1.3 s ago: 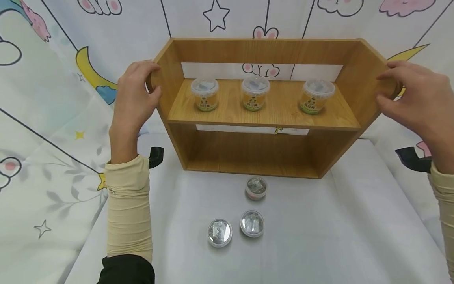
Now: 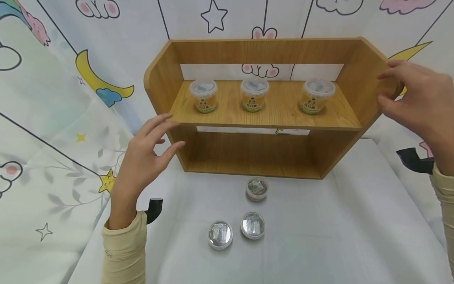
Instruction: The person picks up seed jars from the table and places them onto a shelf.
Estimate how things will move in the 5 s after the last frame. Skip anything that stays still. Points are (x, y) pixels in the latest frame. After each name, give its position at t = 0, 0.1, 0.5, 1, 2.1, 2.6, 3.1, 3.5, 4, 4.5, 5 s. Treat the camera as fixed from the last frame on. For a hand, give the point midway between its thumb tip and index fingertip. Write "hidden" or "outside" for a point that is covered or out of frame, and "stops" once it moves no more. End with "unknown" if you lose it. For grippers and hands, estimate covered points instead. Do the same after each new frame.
small seed jar with silver lid: (221, 235) (221, 235) (221, 235) (221, 235) (221, 235) (221, 235) (217, 220) (214, 199) (209, 182) (205, 172) (204, 171)
left hand: (181, 136) (185, 145) (206, 173) (224, 215) (213, 242) (210, 241) (207, 227) (205, 208) (201, 189) (199, 180) (201, 177)

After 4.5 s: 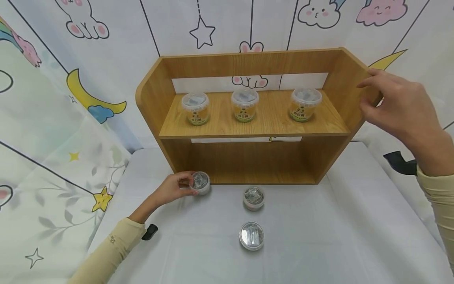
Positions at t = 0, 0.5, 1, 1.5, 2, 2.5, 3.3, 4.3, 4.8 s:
small seed jar with silver lid: (200, 183) (200, 182) (200, 182) (200, 179) (201, 174) (201, 171) (202, 165) stops
left hand: (195, 191) (197, 188) (198, 184) (198, 184) (200, 191) (203, 190) (209, 188) (220, 198) (229, 204)

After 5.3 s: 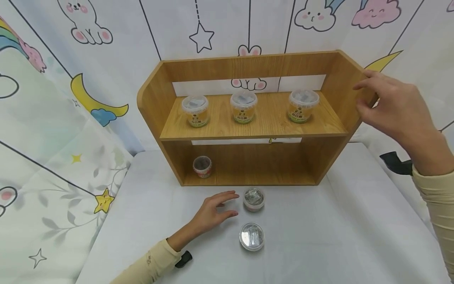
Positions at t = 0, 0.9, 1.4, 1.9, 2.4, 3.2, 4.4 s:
small seed jar with silver lid: (253, 200) (255, 199) (255, 200) (251, 197) (245, 187) (240, 181) (242, 176)
left hand: (240, 207) (252, 207) (252, 207) (249, 205) (242, 195) (238, 187) (246, 193)

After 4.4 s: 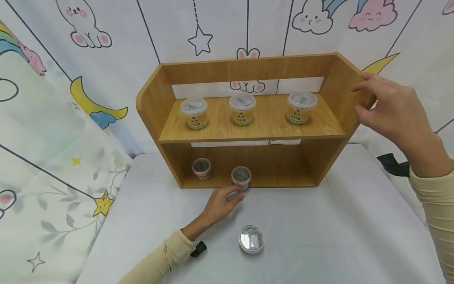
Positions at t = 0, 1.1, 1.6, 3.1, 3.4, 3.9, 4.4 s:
left hand: (245, 195) (244, 194) (244, 201) (242, 244) (243, 248) (244, 247) (250, 242)

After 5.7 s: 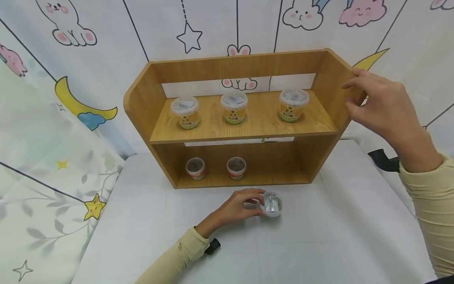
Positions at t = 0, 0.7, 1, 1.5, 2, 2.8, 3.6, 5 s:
small seed jar with silver lid: (271, 204) (282, 194) (284, 191) (288, 186) (288, 182) (286, 180) (286, 178) hidden
left hand: (265, 211) (276, 202) (278, 198) (283, 194) (284, 190) (283, 187) (284, 185) unknown

